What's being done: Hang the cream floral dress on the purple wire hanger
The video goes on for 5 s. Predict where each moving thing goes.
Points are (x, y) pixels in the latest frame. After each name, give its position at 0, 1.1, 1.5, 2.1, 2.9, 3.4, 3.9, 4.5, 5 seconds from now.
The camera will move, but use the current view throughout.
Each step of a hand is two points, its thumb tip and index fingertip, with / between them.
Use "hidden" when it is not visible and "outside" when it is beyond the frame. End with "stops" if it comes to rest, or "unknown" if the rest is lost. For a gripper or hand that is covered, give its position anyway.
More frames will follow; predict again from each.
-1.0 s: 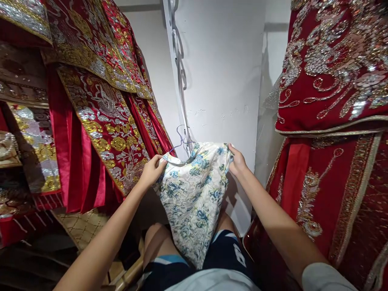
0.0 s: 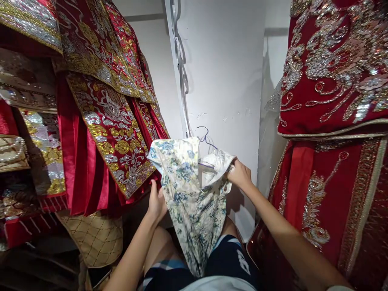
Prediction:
cream floral dress: (191, 194) (187, 199) (188, 200) (189, 196) (195, 207) (191, 204) (203, 210) (208, 230) (187, 220)
purple wire hanger: (202, 149) (192, 160) stops
left hand: (164, 180)/(173, 178) (193, 222)/(187, 211) (196, 225)/(190, 213) (197, 224)/(198, 221) (187, 185)/(188, 178) unknown
right hand: (225, 172)/(228, 161) (197, 215)/(204, 227) (197, 214)/(206, 223) (198, 223)/(196, 231) (195, 164)/(193, 170) (195, 188)/(195, 195) (208, 214)/(212, 224) (207, 206)/(205, 206) (197, 172)/(197, 177)

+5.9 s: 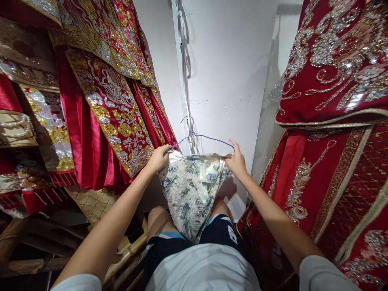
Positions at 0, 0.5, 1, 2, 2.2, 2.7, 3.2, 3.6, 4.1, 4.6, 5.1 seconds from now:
cream floral dress: (192, 188) (195, 185) (193, 183) (163, 182) (155, 182) (183, 183) (181, 186) (182, 183) (186, 178) (189, 182) (187, 184)
purple wire hanger: (198, 143) (190, 141) (187, 142) hidden hidden hidden (187, 147) stops
left hand: (169, 153)/(175, 152) (168, 145)/(170, 144) (161, 147)/(161, 152) unknown

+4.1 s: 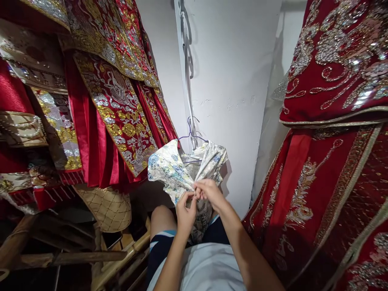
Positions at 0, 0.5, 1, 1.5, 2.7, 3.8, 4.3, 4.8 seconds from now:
cream floral dress: (189, 176) (192, 180) (190, 182) (201, 178) (204, 202) (193, 186) (198, 182) (196, 179)
purple wire hanger: (190, 145) (190, 145) (190, 145) (190, 145) (190, 145) (198, 140) (196, 139) (195, 138)
left hand: (197, 198)/(198, 198) (189, 188)/(190, 186) (170, 138)/(172, 139) (174, 182)/(174, 181) (199, 198)/(192, 206) (172, 151)/(178, 147) (170, 152)/(169, 154) (163, 164)/(163, 172)
right hand: (193, 181)/(194, 188) (194, 144)/(192, 148) (192, 164)/(190, 169) (206, 180)/(207, 186) (199, 174)/(200, 173) (219, 151)/(225, 139) (228, 144)/(228, 144) (229, 136)/(225, 142)

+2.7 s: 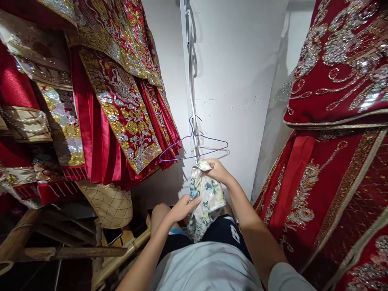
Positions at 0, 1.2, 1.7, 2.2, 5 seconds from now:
cream floral dress: (205, 200) (195, 185) (199, 181) (198, 178) (194, 175)
purple wire hanger: (194, 145) (200, 140) (198, 138) (197, 137) (198, 133)
left hand: (200, 196)/(193, 205) (174, 150)/(180, 146) (172, 151)/(170, 152) (165, 163)/(165, 170) unknown
right hand: (201, 173)/(202, 172) (221, 151)/(227, 139) (230, 143)/(230, 144) (232, 135)/(227, 142) (235, 144)/(234, 150)

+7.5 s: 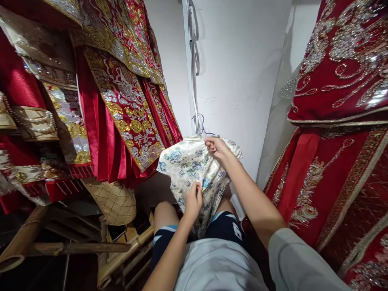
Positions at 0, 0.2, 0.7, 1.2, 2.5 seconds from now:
cream floral dress: (195, 174) (196, 175) (198, 181) (202, 180) (196, 193)
left hand: (201, 188)/(202, 190) (200, 191)/(200, 194) (197, 135)/(197, 138) (174, 171)/(177, 177) (164, 181)/(166, 185)
right hand: (204, 140)/(205, 142) (202, 138)/(202, 141) (201, 150)/(201, 155) (213, 175)/(215, 180) (212, 158)/(211, 158)

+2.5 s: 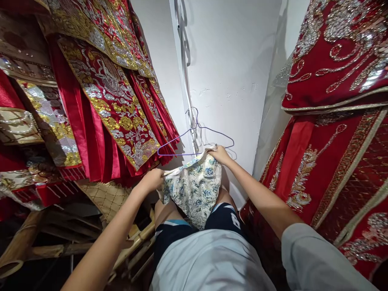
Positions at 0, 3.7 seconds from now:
cream floral dress: (194, 188) (189, 175)
left hand: (161, 178)/(163, 182) (188, 191)/(184, 189)
right hand: (208, 153)/(207, 153) (198, 184)/(201, 189)

